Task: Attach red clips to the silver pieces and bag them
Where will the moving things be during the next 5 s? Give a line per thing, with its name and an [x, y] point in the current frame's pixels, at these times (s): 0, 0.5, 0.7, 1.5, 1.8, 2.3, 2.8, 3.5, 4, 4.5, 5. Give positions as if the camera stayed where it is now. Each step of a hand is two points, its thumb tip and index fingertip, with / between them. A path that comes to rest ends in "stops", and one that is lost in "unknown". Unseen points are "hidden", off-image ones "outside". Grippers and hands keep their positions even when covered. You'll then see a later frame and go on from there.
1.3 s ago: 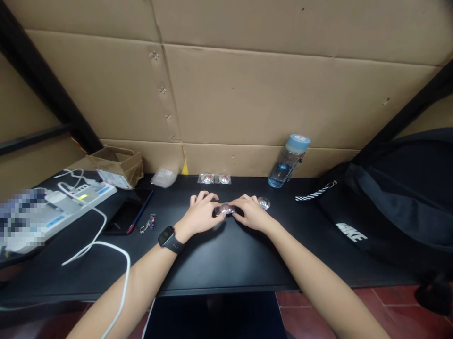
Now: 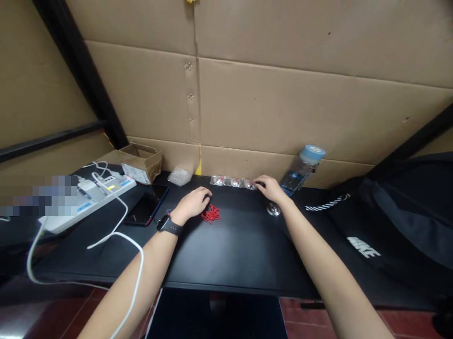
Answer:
round silver piece: hidden [274, 208] [273, 208] [273, 208] [263, 206] [248, 206] [245, 208] [244, 206] [244, 205] [246, 216] [252, 214]
small red clip: hidden hidden hidden hidden [228, 205] [240, 207] [244, 207] [243, 206] [247, 208] [251, 210] [254, 212]
left hand: [208, 198]/[212, 196] [213, 205]/[217, 206] [212, 207]/[216, 207] [217, 208]/[217, 209] [228, 205]/[227, 205] [241, 207]/[241, 207] [242, 207]/[242, 207] [241, 207]/[242, 207] [242, 206]/[241, 207] [241, 211]/[243, 211] [228, 205]/[231, 207]
right hand: [257, 186]/[252, 184] [276, 215]/[270, 205] [277, 216]/[271, 204] [277, 212]/[273, 202] [264, 215]/[260, 198] [251, 217]/[251, 197] [249, 219]/[251, 196] [245, 216]/[250, 200] [247, 209]/[245, 209] [253, 211]/[252, 212] [272, 211]/[266, 202]

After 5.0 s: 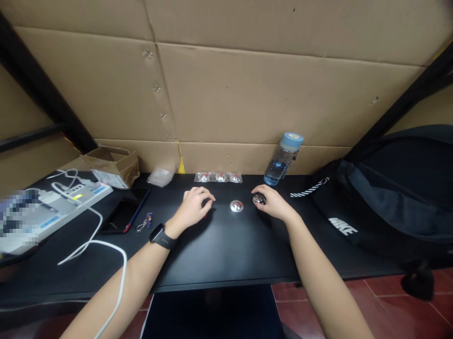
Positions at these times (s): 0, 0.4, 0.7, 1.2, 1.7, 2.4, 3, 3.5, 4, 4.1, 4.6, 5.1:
round silver piece: [258, 199] [258, 199] [257, 199] [247, 193] [227, 197] [224, 197] [225, 199] [224, 199] [227, 202] [228, 203] [228, 210] [225, 211]
small red clip: hidden hidden [198, 204] [205, 189] [223, 196] [224, 198] [225, 200] [224, 200] [225, 202] [225, 201] [225, 205] [224, 207]
left hand: [211, 201]/[214, 202] [198, 205]/[202, 206] [199, 204]/[200, 203] [204, 190]/[206, 190] [223, 198]/[223, 197] [223, 199]/[224, 198] [222, 199]/[223, 199] [223, 200]/[224, 200] [225, 202]/[226, 203] [226, 202]/[226, 203] [224, 207]/[226, 204] [224, 207]/[224, 209]
right hand: [256, 202]/[250, 193] [260, 204]/[253, 195] [262, 204]/[254, 193] [247, 202]/[250, 181] [232, 205]/[235, 189] [228, 207]/[231, 192] [228, 204]/[225, 197] [227, 205]/[226, 198] [229, 203]/[225, 206] [229, 203]/[226, 206] [234, 207]/[230, 208] [236, 201]/[231, 200]

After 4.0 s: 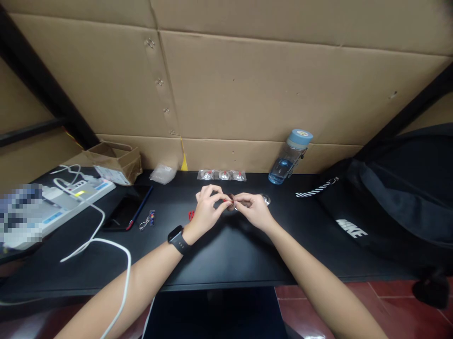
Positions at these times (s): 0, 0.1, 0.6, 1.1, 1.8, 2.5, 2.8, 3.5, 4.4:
round silver piece: [232, 202] [232, 202] [232, 209] [229, 210] [227, 210] [227, 210] [227, 210] [230, 210] [232, 209]
small clear plastic bag: hidden hidden hidden hidden hidden [153, 172] [150, 170] [222, 189] [227, 191]
left hand: [230, 201]/[230, 202] [230, 202]/[230, 202] [229, 206]/[230, 204] [228, 206]/[228, 208] [178, 177]/[177, 171] [154, 169]/[155, 171] [155, 167]/[156, 167] [229, 209]/[232, 207] [227, 203]/[228, 204]
right hand: [233, 203]/[230, 205] [234, 203]/[230, 205] [238, 207]/[234, 207] [240, 200]/[236, 199] [245, 199]/[242, 198] [246, 197]/[242, 197] [248, 196]/[244, 196] [241, 204]/[242, 202] [243, 200]/[242, 203]

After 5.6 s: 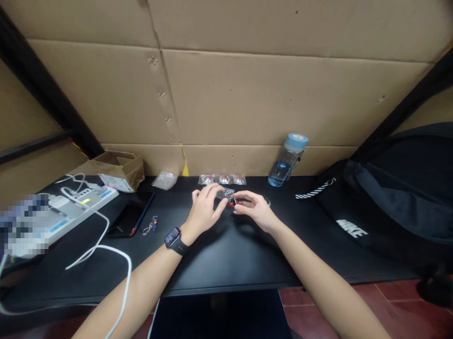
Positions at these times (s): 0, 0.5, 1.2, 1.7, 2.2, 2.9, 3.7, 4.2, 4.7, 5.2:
round silver piece: [235, 202] [244, 200] [242, 206] [238, 208] [231, 206] [231, 206] [231, 206] [232, 210] [232, 206] [228, 208]
round silver piece: [233, 202] [243, 201] [241, 207] [237, 209] [230, 207] [230, 207] [230, 207] [230, 211] [231, 207] [226, 209]
small clear plastic bag: [226, 195] [223, 197] [226, 198] [226, 199] [225, 199] [229, 203] [231, 204] [231, 209] [232, 206] [228, 208]
left hand: [225, 199]/[225, 191] [222, 209]/[222, 211] [229, 222]/[236, 213] [228, 224]/[236, 215] [228, 225]/[236, 217] [230, 221]/[236, 219] [224, 204]/[221, 213] [224, 210]/[232, 207] [225, 206]/[225, 207] [220, 206]/[221, 201]
right hand: [237, 208]/[235, 196] [243, 208]/[244, 195] [239, 213]/[238, 204] [242, 212]/[237, 208] [233, 208]/[234, 206] [234, 206]/[233, 201] [239, 204]/[239, 211] [245, 212]/[230, 207] [238, 204]/[236, 204] [233, 212]/[229, 207]

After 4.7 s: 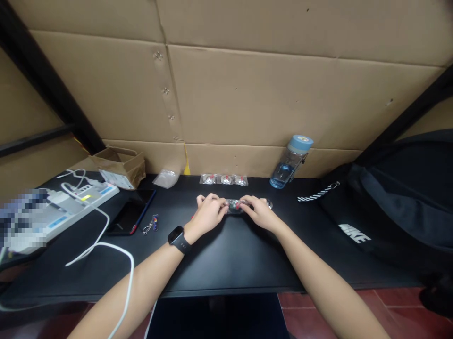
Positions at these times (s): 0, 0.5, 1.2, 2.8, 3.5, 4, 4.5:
round silver piece: [234, 206] [229, 208] hidden hidden [239, 190] hidden hidden
round silver piece: [233, 207] [228, 209] hidden hidden [237, 191] hidden hidden
small clear plastic bag: [234, 206] [230, 208] [256, 182] hidden [240, 188] [217, 174] [220, 176]
left hand: [227, 206]/[227, 207] [222, 206]/[223, 201] [209, 196]/[212, 198] [206, 205]/[210, 204] [203, 203]/[206, 202] [204, 204]/[207, 202] [195, 196]/[197, 189]
right hand: [240, 205]/[238, 204] [235, 213]/[231, 207] [264, 188]/[258, 185] unknown

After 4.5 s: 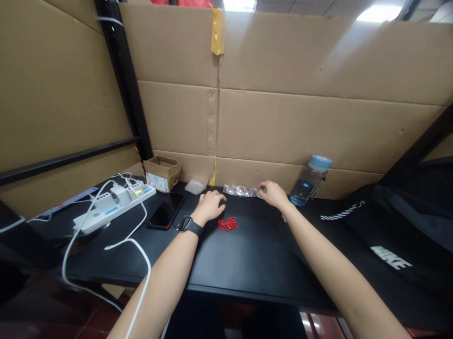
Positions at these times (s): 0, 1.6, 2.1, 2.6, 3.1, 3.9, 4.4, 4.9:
small clear plastic bag: hidden hidden [190, 169] [260, 212] [257, 209] stops
round silver piece: [288, 218] [288, 218] [288, 218] [289, 218] [288, 217] [286, 217] [287, 217] [273, 206]
small red clip: hidden hidden hidden hidden hidden hidden [235, 204] [255, 208]
right hand: [261, 191]/[258, 190] [287, 206]/[284, 204] [287, 206]/[284, 204] [286, 212]/[283, 211] [289, 223]/[284, 212] [288, 222]/[283, 215] [292, 224]/[284, 216] [275, 215]/[271, 197]

